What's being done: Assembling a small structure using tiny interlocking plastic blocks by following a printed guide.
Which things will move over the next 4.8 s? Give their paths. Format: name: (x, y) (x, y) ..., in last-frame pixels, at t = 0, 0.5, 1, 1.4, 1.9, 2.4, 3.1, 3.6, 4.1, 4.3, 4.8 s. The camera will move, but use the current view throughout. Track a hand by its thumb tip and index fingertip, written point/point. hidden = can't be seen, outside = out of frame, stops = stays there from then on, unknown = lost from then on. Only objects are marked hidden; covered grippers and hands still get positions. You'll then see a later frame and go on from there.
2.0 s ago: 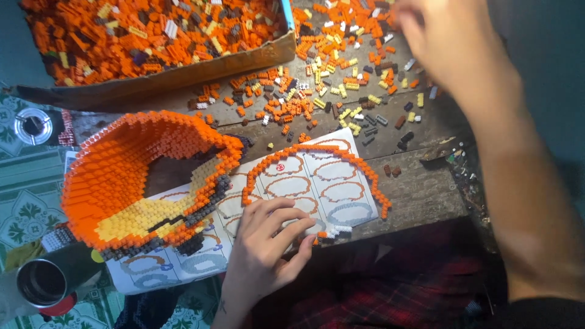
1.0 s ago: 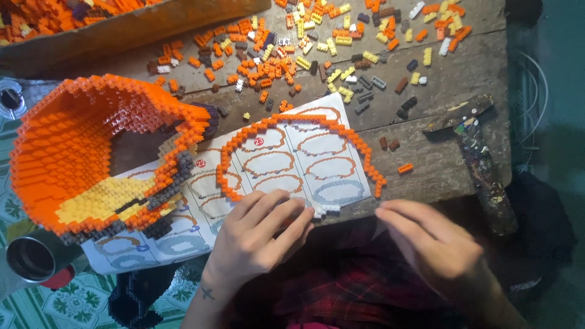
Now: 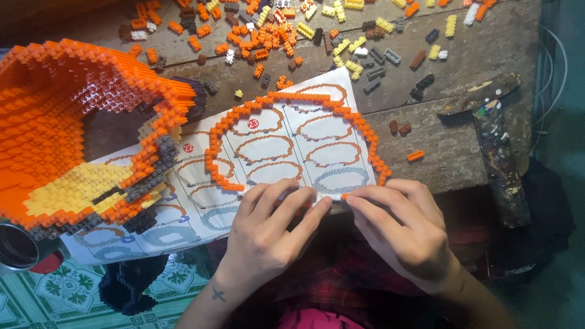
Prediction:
long orange brick: (416, 156) (416, 156) (416, 156) (416, 156) (412, 156) (387, 173) (352, 197) (354, 196) (359, 195) stops
right hand: (358, 214)/(350, 199) (353, 212)/(344, 196) (351, 212)/(343, 194) (355, 215)/(343, 195) (418, 167)/(415, 152) (367, 225)/(364, 211) (362, 213)/(359, 200) (363, 214)/(359, 202) (270, 70)/(262, 56) (268, 51)/(278, 54) (396, 223)/(395, 207)

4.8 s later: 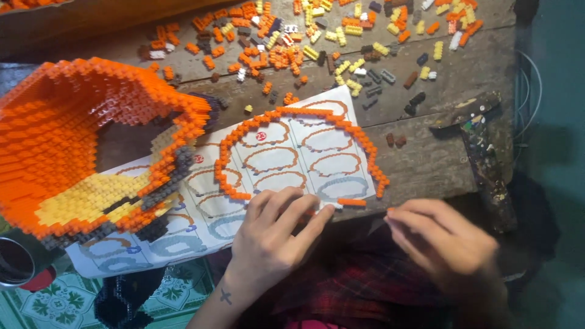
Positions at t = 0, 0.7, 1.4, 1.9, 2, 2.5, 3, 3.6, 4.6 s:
tiny orange brick: (390, 211) (377, 212) (365, 205) stops
tiny orange brick: hidden hidden hidden hidden hidden hidden hidden (401, 183) (371, 200)
right hand: (393, 228)/(392, 213) (381, 228)/(382, 216) (369, 219)/(372, 209) (371, 229)/(368, 211) (373, 228)/(370, 210) (273, 93)/(282, 92) (383, 174)/(379, 156) (407, 195)/(405, 185) (376, 217)/(376, 204)

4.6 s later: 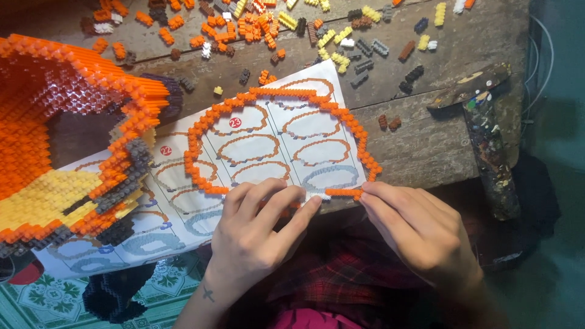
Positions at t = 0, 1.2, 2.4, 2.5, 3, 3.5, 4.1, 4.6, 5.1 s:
tiny orange brick: (362, 190) (399, 199) (363, 192) (363, 191) (362, 191) (361, 190) (362, 189) stops
right hand: (366, 208)/(367, 195) (397, 217)/(396, 206) (363, 208)/(364, 201) (365, 207)/(366, 197) (366, 205)/(367, 196) (365, 215)/(362, 195) (368, 216)/(362, 197) (388, 196)/(393, 177) (382, 182)/(382, 165)

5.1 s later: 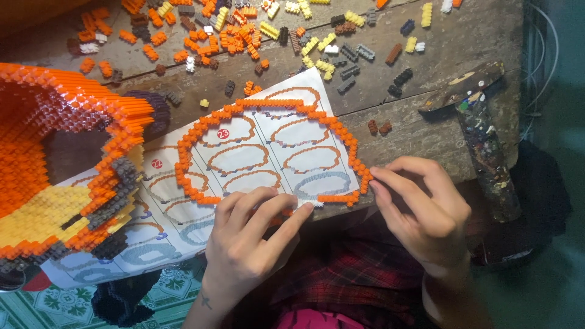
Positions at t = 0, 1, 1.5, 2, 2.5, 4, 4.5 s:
left hand: (299, 219)/(309, 206) (298, 230)/(307, 210) (299, 252)/(295, 241) (299, 255)/(295, 244) (317, 258)/(313, 241) (363, 154)/(367, 144) (366, 153)/(365, 143)
right hand: (378, 186)/(377, 169) (374, 181)/(380, 168) (373, 177)/(377, 165) (374, 177)/(378, 165) (372, 175)/(375, 163) (376, 174)/(381, 151) (379, 170)/(379, 152)

